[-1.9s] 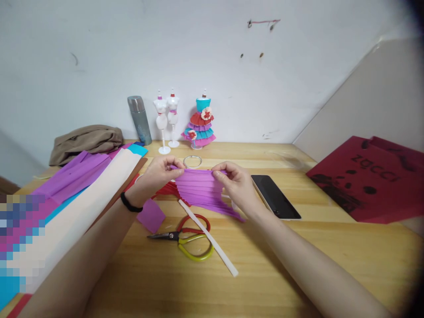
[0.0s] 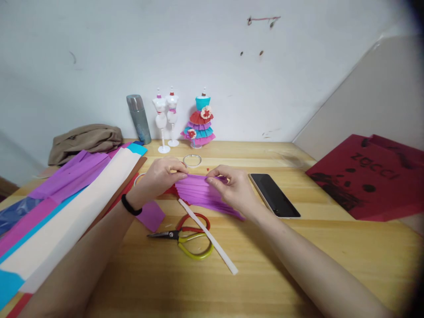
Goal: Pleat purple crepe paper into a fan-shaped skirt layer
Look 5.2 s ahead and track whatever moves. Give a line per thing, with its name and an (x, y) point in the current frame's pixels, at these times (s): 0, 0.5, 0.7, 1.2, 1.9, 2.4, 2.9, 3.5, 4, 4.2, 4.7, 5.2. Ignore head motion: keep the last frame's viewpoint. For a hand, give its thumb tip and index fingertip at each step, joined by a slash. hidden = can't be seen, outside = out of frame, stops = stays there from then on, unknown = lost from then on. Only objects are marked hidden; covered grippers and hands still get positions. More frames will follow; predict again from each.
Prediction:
left hand: (188, 173)/(189, 178) (175, 163)/(174, 164) (185, 178)/(187, 160) (187, 173)/(186, 174) (186, 170)/(185, 168) (186, 170)/(185, 169) (185, 170)/(185, 170) (186, 175)/(186, 174) (186, 174)/(186, 167) (187, 175)/(189, 163) (185, 176)/(189, 171) (189, 179)/(193, 173)
right hand: (209, 178)/(208, 183) (209, 177)/(210, 183) (209, 177)/(209, 182) (209, 176)/(207, 178) (211, 172)/(212, 173) (211, 173)/(213, 172) (212, 172)/(213, 170) (218, 169)/(217, 173) (212, 173)/(212, 168) (211, 173)/(209, 169) (212, 174)/(206, 172) (212, 173)/(207, 171)

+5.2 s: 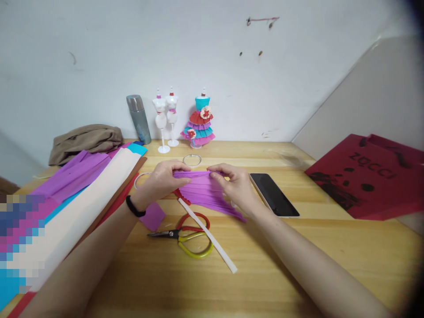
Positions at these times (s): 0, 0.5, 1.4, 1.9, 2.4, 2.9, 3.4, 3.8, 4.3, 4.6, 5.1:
left hand: (189, 179)/(193, 172) (185, 175)/(187, 179) (188, 171)/(191, 167) (187, 173)/(189, 170) (189, 174)/(189, 167) (190, 172)/(189, 166) (192, 167)/(194, 170) (193, 174)/(191, 167) (189, 169)/(185, 169) (187, 168)/(184, 169) (187, 170)/(187, 173)

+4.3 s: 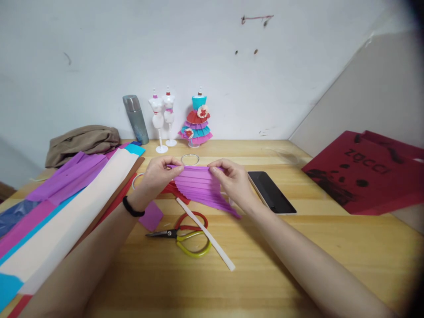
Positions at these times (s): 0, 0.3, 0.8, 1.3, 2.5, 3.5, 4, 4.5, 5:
left hand: (186, 168)/(182, 169) (184, 167)/(181, 169) (184, 170)/(184, 173) (184, 170)/(183, 173) (186, 174)/(183, 176) (180, 170)/(179, 170) (180, 170)/(178, 170) (186, 176)/(186, 171) (189, 179)/(188, 170)
right hand: (211, 168)/(209, 170) (210, 170)/(207, 171) (206, 176)/(202, 171) (208, 175)/(206, 181) (205, 180)/(200, 177) (209, 174)/(204, 174) (216, 174)/(207, 174) (207, 175)/(206, 179) (206, 176)/(206, 180)

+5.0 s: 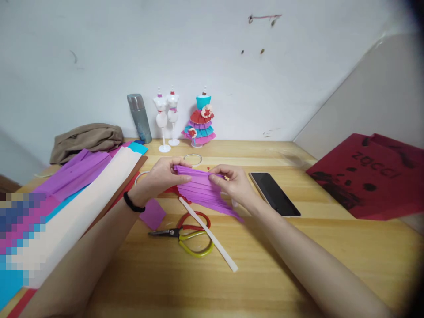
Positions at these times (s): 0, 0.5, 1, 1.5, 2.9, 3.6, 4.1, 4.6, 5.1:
left hand: (193, 179)/(192, 170) (188, 171)/(184, 170) (185, 170)/(182, 167) (184, 171)/(182, 167) (187, 173)/(185, 164) (187, 168)/(188, 160) (185, 166)/(185, 164) (185, 169)/(186, 167) (189, 174)/(185, 168)
right hand: (210, 176)/(210, 180) (210, 174)/(207, 173) (212, 172)/(211, 167) (212, 174)/(211, 168) (210, 177)/(208, 174) (209, 177)/(208, 174) (209, 177)/(207, 175) (212, 174)/(209, 171) (209, 176)/(211, 168)

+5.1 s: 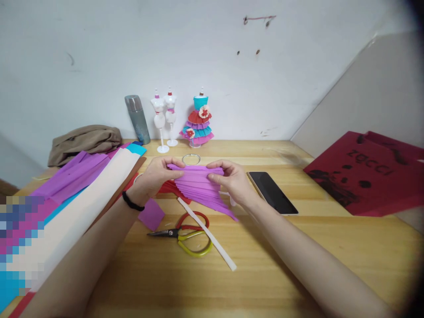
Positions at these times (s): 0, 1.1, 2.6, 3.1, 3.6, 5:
left hand: (187, 174)/(183, 168) (187, 172)/(184, 166) (181, 168)/(182, 166) (181, 167)/(181, 164) (181, 168)/(180, 165) (177, 177)/(185, 175)
right hand: (207, 176)/(208, 168) (209, 171)/(207, 171) (210, 169)/(209, 170) (214, 171)/(214, 166) (208, 173)/(210, 172) (212, 174)/(211, 178)

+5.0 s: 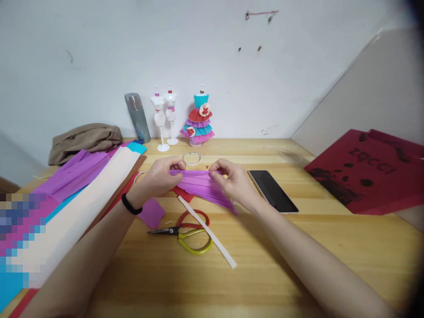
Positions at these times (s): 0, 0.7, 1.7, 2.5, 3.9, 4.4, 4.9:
left hand: (177, 175)/(185, 173) (191, 176)/(190, 178) (185, 171)/(184, 171) (187, 178)/(186, 174) (188, 169)/(186, 166) (187, 166)/(188, 168) (187, 166)/(189, 166)
right hand: (213, 173)/(211, 176) (210, 175)/(209, 179) (208, 176)/(207, 175) (207, 177)/(209, 171) (209, 169)/(210, 167) (209, 168)/(209, 165) (208, 172)/(208, 164)

